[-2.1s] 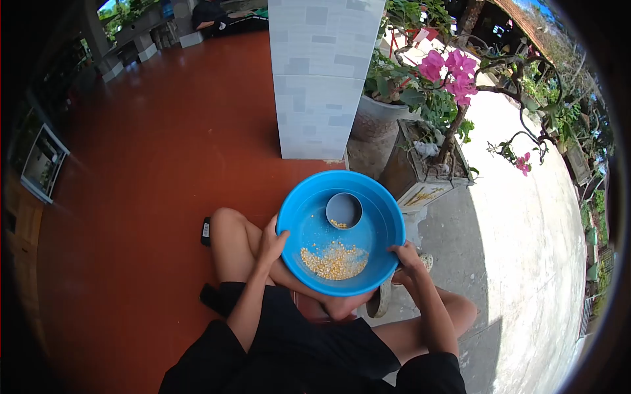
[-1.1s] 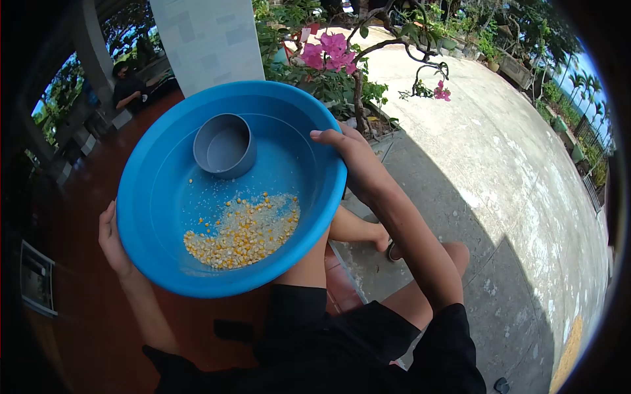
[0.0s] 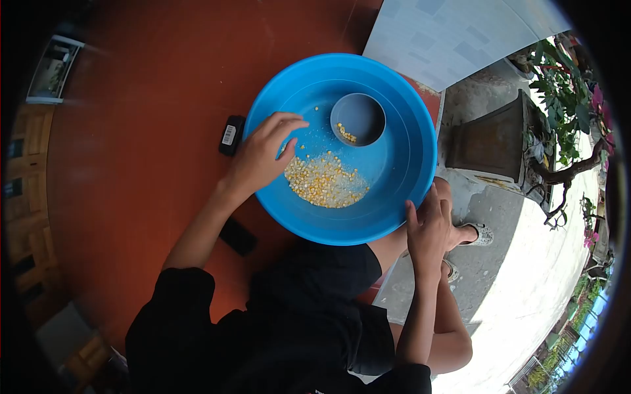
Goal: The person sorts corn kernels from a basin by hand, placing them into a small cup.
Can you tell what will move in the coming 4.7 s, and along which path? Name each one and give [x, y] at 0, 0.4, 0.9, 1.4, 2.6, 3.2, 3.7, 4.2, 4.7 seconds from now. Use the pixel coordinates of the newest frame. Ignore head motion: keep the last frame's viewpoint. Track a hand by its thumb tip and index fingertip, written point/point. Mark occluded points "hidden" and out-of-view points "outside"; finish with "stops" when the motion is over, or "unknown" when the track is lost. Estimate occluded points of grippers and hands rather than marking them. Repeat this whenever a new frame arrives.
blue plastic basin: [340, 149] [339, 148] [345, 161] stops
handful of corn kernels: hidden [326, 180] [352, 211] [352, 219] [368, 258] [369, 256] [368, 252] stops
left hand: [295, 141]/[305, 121] [318, 199]/[323, 191] [355, 212]/[358, 209] [348, 217]/[357, 213] [372, 245]/[385, 245] [375, 244]/[388, 246] [374, 234]/[389, 241] [374, 234]/[387, 242] [375, 232]/[391, 239]
right hand: [416, 205]/[439, 185] [411, 204]/[432, 183] [378, 237]/[380, 216] [338, 276]/[360, 257] [387, 276]/[391, 271] [399, 252]/[405, 249] [386, 260]/[390, 252] [388, 261]/[392, 258] [409, 235]/[412, 224]

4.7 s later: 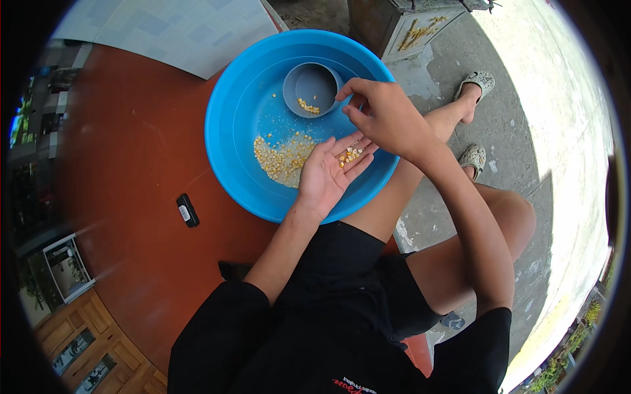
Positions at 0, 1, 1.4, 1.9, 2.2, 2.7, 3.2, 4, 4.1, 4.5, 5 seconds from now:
handful of corn kernels: [350, 155] [345, 156] [341, 151] [341, 151] [336, 151] [335, 150] [334, 150] hidden hidden hidden hidden
left hand: [333, 136]/[359, 133] [329, 140]/[349, 135] [324, 135]/[347, 126] [324, 133]/[350, 125] [326, 130]/[354, 122] [321, 128]/[353, 120] [312, 133]/[339, 121] [300, 132]/[331, 119] [302, 132]/[333, 119] [301, 129]/[338, 112] [298, 134]/[325, 116]
right hand: [349, 111]/[345, 104] [356, 154]/[353, 147] [337, 110]/[333, 100] [349, 155]/[348, 148] [346, 154]/[345, 147] [343, 154]/[342, 144] [328, 84]/[324, 79] [335, 148]/[336, 143] [334, 147]/[336, 141] [328, 151]/[326, 143] [324, 144]/[318, 134]

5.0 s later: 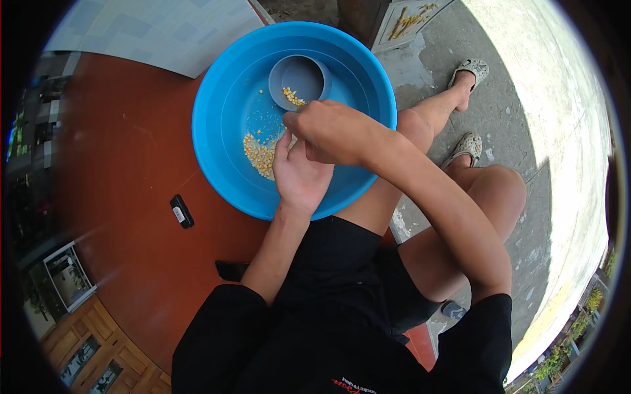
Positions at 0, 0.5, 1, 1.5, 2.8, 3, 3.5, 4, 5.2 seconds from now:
handful of corn kernels: hidden hidden hidden hidden hidden hidden hidden [280, 157] [283, 135]
left hand: [286, 133]/[313, 113] [288, 128]/[321, 113] [288, 129]/[320, 111] [319, 149]/[327, 133] [238, 149]/[247, 131] [249, 154]/[263, 142] [260, 170]/[273, 159] [285, 163]/[281, 156] [254, 116]/[290, 96]
right hand: [312, 142]/[306, 133] [310, 102]/[314, 99] [327, 129]/[331, 126] [351, 90]/[355, 84] [434, 217]/[429, 193] [416, 183]/[414, 173] [344, 133]/[353, 126] [288, 112]/[284, 99] [289, 108]/[288, 101]

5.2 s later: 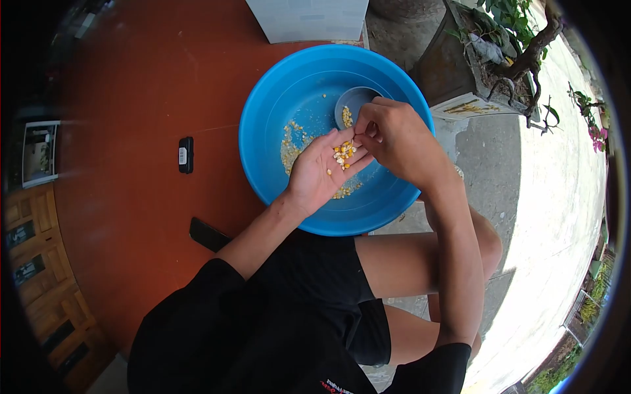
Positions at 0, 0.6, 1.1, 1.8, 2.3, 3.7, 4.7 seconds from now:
left hand: [333, 126]/[364, 125] [326, 124]/[360, 121] [317, 122]/[351, 123] [320, 124]/[349, 128] [320, 121]/[358, 120] [309, 119]/[352, 112] [312, 119]/[355, 116]
right hand: [364, 138]/[367, 132] [377, 122]/[371, 106] [345, 147]/[341, 134] [351, 148]/[347, 137] [383, 110]/[377, 99] [378, 112]/[377, 106] [354, 143]/[350, 130]

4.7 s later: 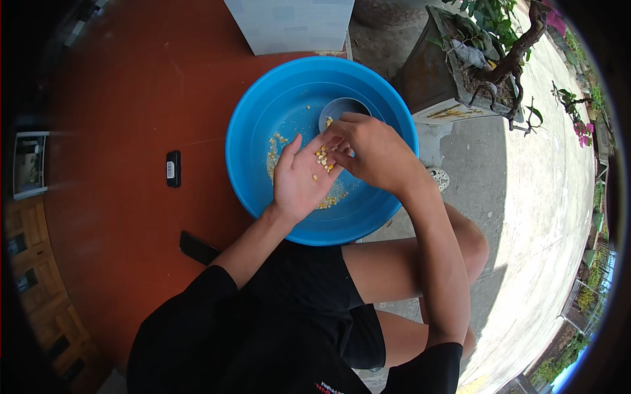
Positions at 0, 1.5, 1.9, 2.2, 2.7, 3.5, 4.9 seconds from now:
handful of corn kernels: [324, 158] [319, 182] [348, 152] [361, 135] [391, 122] [396, 137] [395, 142]
left hand: [296, 133]/[337, 128] [300, 163]/[329, 143] [327, 134]/[340, 129] [334, 118]/[358, 105] [361, 102]/[397, 85] [372, 116]/[407, 94] [370, 125]/[398, 100]
right hand: [337, 156]/[333, 143] [367, 128]/[370, 119] [361, 117]/[363, 110] [382, 114]/[376, 108] [401, 131]/[400, 115] [406, 150]/[406, 134] [403, 151]/[399, 142]

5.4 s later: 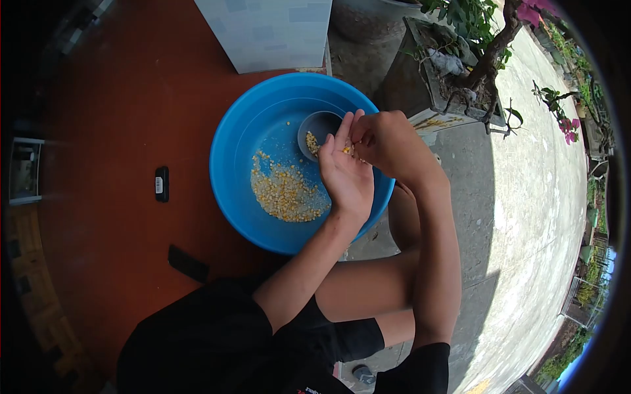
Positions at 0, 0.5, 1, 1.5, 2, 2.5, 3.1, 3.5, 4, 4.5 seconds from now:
handful of corn kernels: [350, 150] [386, 187] [359, 150] [350, 143] [354, 145] [352, 144] [344, 143] [348, 147] [355, 158] [358, 152]
left hand: [327, 133]/[353, 113] [378, 160]/[392, 157] [339, 132]/[361, 114] [319, 131]/[350, 103] [325, 134]/[359, 106] [321, 131]/[354, 101] [316, 133]/[347, 100] [315, 134]/[346, 105] [336, 137]/[358, 119] [334, 133]/[364, 115]
right hand: [364, 147]/[361, 140] [352, 131]/[348, 119] [365, 129]/[358, 120] [372, 154]/[369, 151] [371, 155]/[365, 142] [361, 149]/[359, 135] [357, 151]/[356, 139] [359, 154]/[357, 143] [354, 136]/[353, 123] [365, 143]/[359, 133]

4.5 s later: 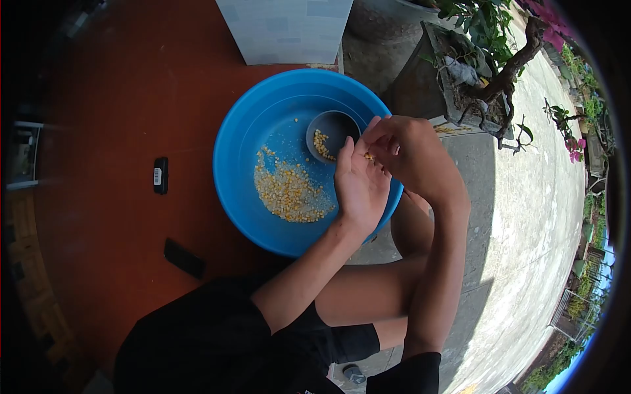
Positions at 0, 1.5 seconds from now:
left hand: [349, 137]/[381, 120] [332, 138]/[365, 111]
right hand: [380, 150]/[375, 138] [386, 165]/[384, 160]

